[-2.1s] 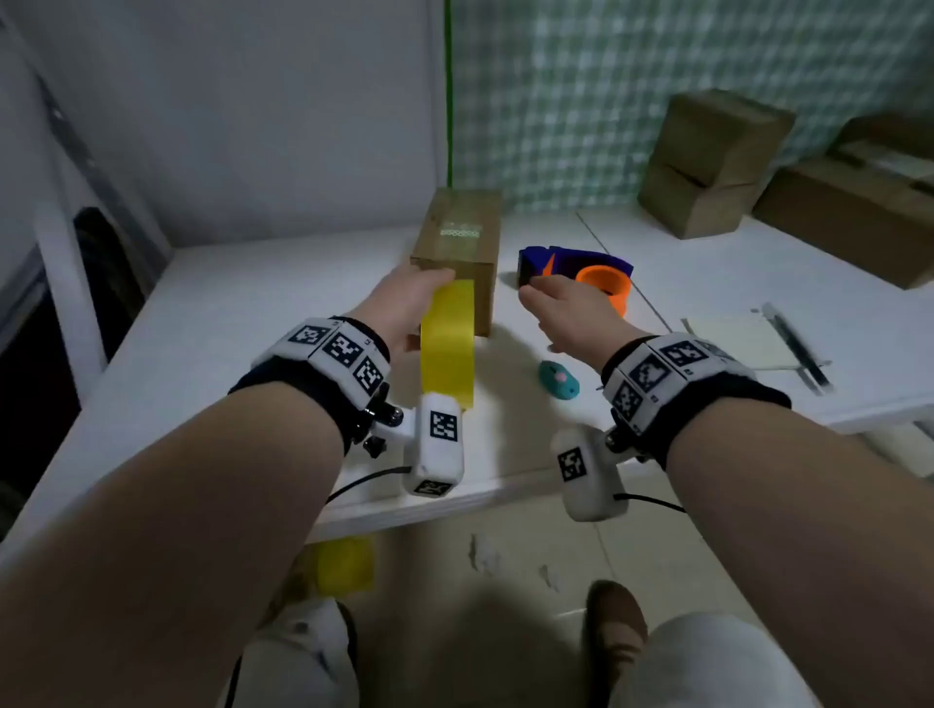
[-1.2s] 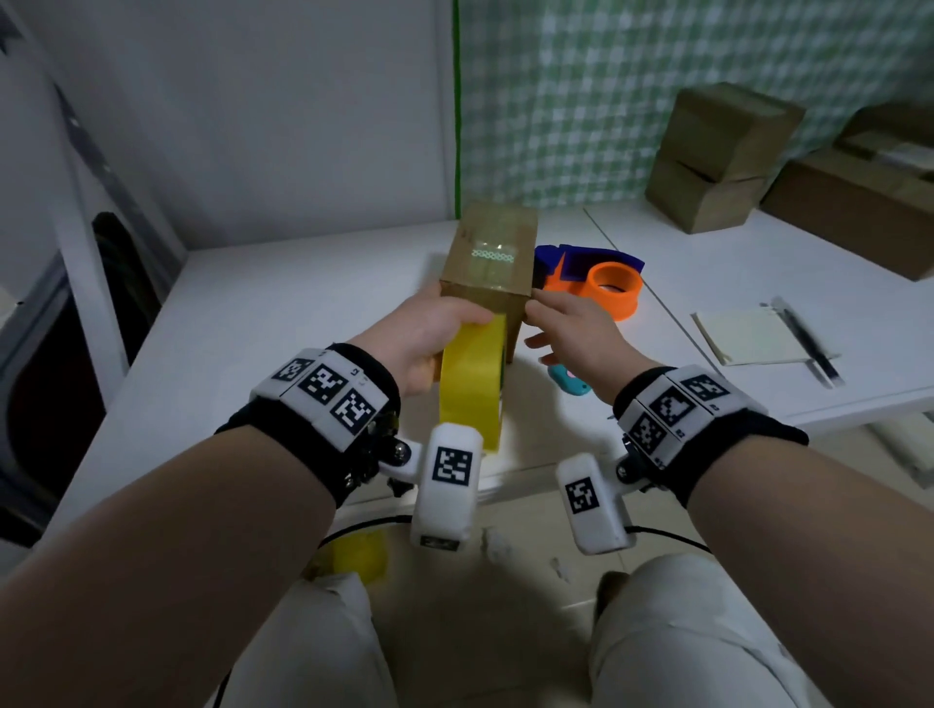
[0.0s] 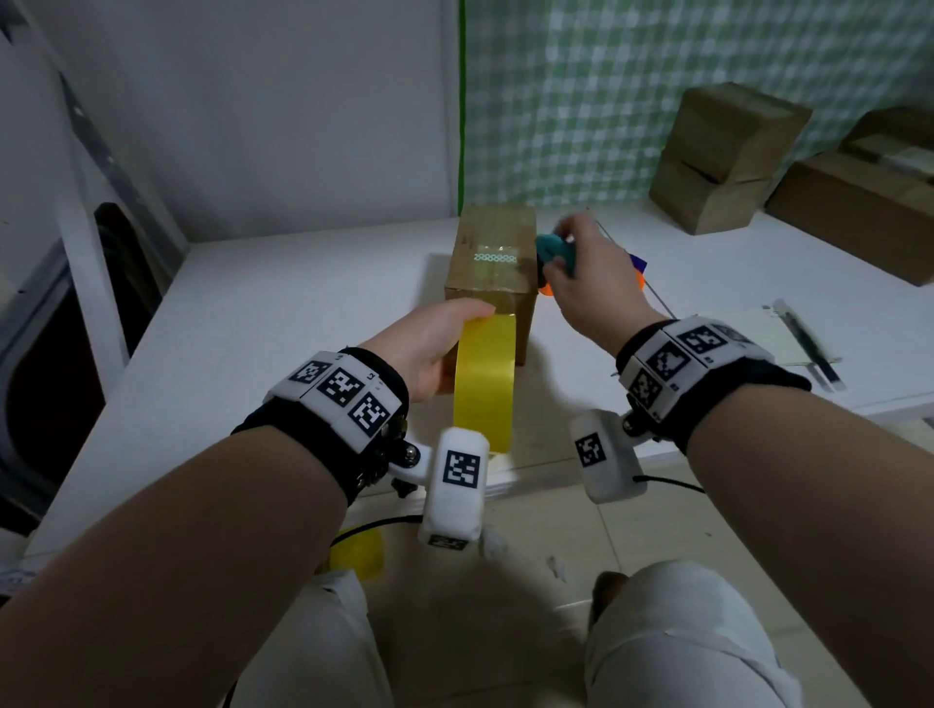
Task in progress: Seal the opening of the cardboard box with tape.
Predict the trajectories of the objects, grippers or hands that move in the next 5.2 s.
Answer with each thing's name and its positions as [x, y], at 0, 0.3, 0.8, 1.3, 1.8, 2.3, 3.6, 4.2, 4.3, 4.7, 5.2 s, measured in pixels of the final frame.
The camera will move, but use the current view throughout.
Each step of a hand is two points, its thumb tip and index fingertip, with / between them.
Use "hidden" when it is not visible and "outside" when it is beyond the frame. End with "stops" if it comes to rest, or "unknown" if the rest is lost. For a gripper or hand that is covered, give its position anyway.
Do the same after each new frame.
yellow tape roll: [485, 381] [481, 379] [486, 382] [482, 399] [481, 405] [478, 405] [479, 402] [467, 414] [462, 415] [439, 432] [411, 398]
small teal cutter: [556, 253] [512, 232] [503, 244] [504, 241] [524, 233] [511, 302] [525, 319] [524, 270] [507, 278] [503, 293] [483, 284]
left hand: [497, 310]/[506, 326] [499, 311]/[506, 328] [503, 317]/[512, 334] [501, 328]/[509, 349] [496, 327]/[502, 346] [492, 325]/[499, 339] [487, 326]/[491, 335] [482, 330]/[486, 342] [483, 331]/[484, 345] [475, 347]/[475, 354] [422, 325]/[416, 308]
right hand: [559, 257]/[554, 233] [511, 253]/[479, 243] [476, 300]/[473, 261] [477, 299]/[474, 259] [526, 240]/[505, 201] [500, 307]/[511, 309] [520, 316]/[519, 312] [522, 272]/[529, 278] [507, 280]/[507, 279] [503, 296]/[500, 288] [447, 289]/[444, 294]

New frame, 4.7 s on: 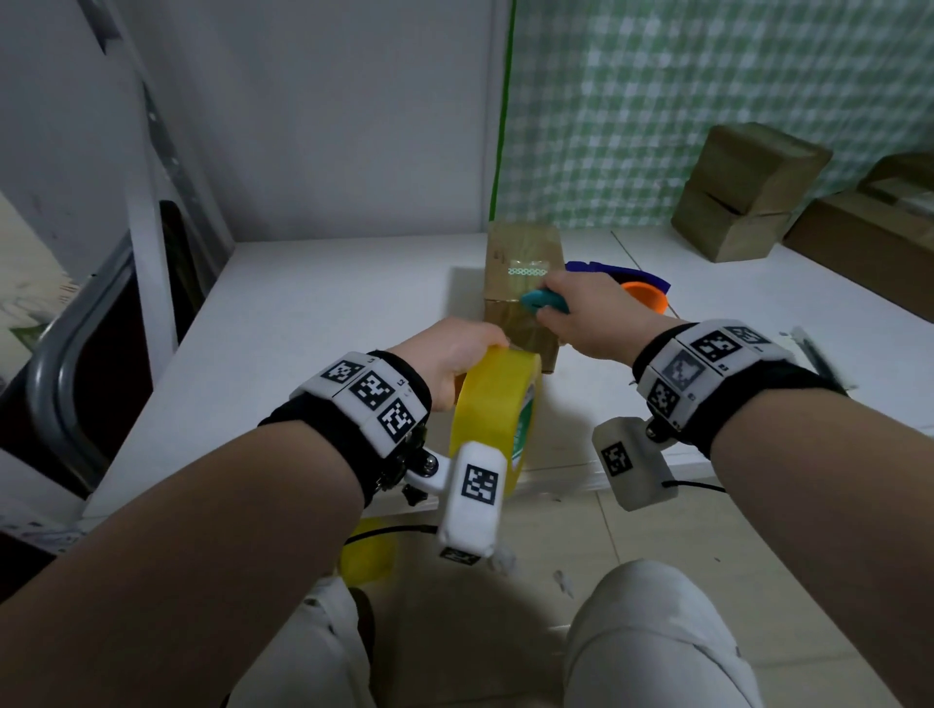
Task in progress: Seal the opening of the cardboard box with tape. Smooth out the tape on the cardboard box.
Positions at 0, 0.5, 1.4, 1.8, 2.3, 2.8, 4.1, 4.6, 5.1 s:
small taped cardboard box: [521, 290] [521, 290] [521, 290] [530, 298] [545, 319] [544, 341] stops
yellow tape roll: [495, 415] [472, 382] [422, 384] [429, 380] stops
small teal cutter: [543, 301] [529, 290] [587, 361] [606, 384] stops
left hand: [513, 350]/[514, 356] [466, 326]/[460, 310] [462, 360]/[451, 337] [523, 339]/[498, 274] [567, 298]/[536, 272] [562, 379]/[533, 316] [607, 362]/[535, 318] [575, 412]/[531, 350] [556, 384]/[548, 318]
right hand: [540, 305]/[536, 298] [491, 295]/[486, 299] [595, 315]/[592, 328] [607, 382]/[608, 361] [603, 279]/[586, 271] [582, 318]/[571, 309] [601, 321]/[580, 302] stops

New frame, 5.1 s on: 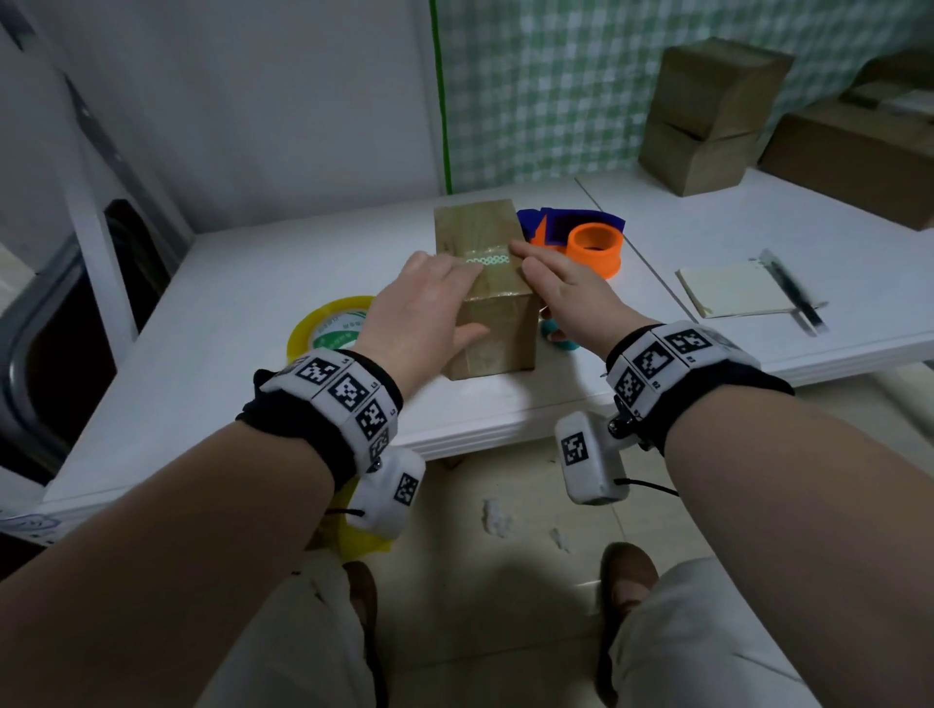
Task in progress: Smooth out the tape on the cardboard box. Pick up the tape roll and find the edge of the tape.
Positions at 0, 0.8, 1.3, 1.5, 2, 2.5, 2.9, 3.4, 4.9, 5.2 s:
small taped cardboard box: [486, 288] [489, 288] [486, 283] [474, 244] [444, 180] [436, 200] stops
yellow tape roll: [341, 339] [341, 339] [341, 339] [341, 339] [341, 339] [341, 339] [334, 336] [445, 322] [485, 335] [466, 334]
left hand: [488, 328]/[475, 262] [499, 346]/[491, 239] [485, 331]/[447, 241] [461, 276]/[453, 215] [429, 204]/[432, 165] [419, 216]/[411, 182] [404, 354]/[394, 280] [453, 318]/[414, 248] [461, 267]/[465, 271] [448, 261]/[449, 263]
right hand: [523, 257]/[509, 240] [522, 268]/[514, 243] [531, 251]/[510, 274] [508, 228]/[494, 232] [475, 175]/[460, 165] [476, 219]/[482, 206] [470, 287]/[459, 292] [461, 263]/[486, 247] [478, 287]/[495, 257] [469, 285]/[482, 264]

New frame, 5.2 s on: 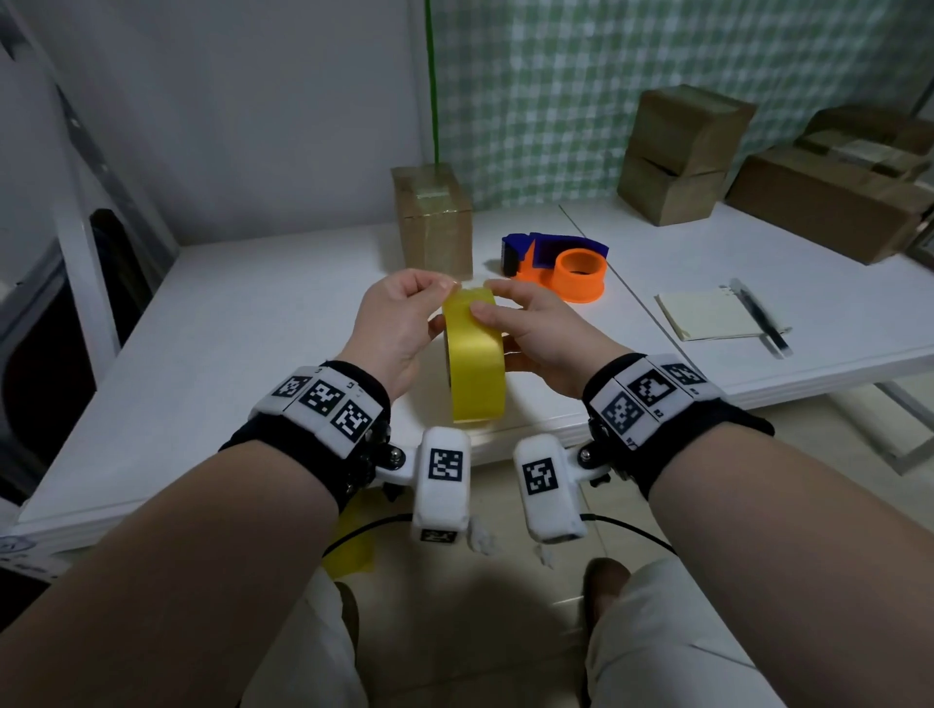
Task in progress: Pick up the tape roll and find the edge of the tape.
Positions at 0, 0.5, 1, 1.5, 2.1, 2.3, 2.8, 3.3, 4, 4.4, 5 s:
yellow tape roll: [474, 355] [468, 356] [469, 357] [468, 357] [469, 358] [468, 358] [466, 358] [466, 357] [455, 360] [455, 362] [445, 329]
left hand: [450, 283]/[452, 285] [445, 281]/[448, 284] [451, 290]/[451, 281] [445, 293]/[451, 279] [452, 291]/[450, 280] [449, 285]/[452, 281] [466, 284]/[466, 285] [464, 282]/[458, 291] [473, 275]/[449, 291] [458, 296]/[449, 302] [461, 320]/[461, 309]
right hand: [470, 307]/[480, 286] [475, 286]/[490, 263] [482, 286]/[489, 280] [484, 287]/[475, 274] [478, 285]/[472, 282] [475, 280]/[472, 282] [475, 280]/[471, 284] [466, 277]/[469, 287] [466, 280]/[482, 297] [477, 290]/[500, 300] [545, 324]/[545, 325]

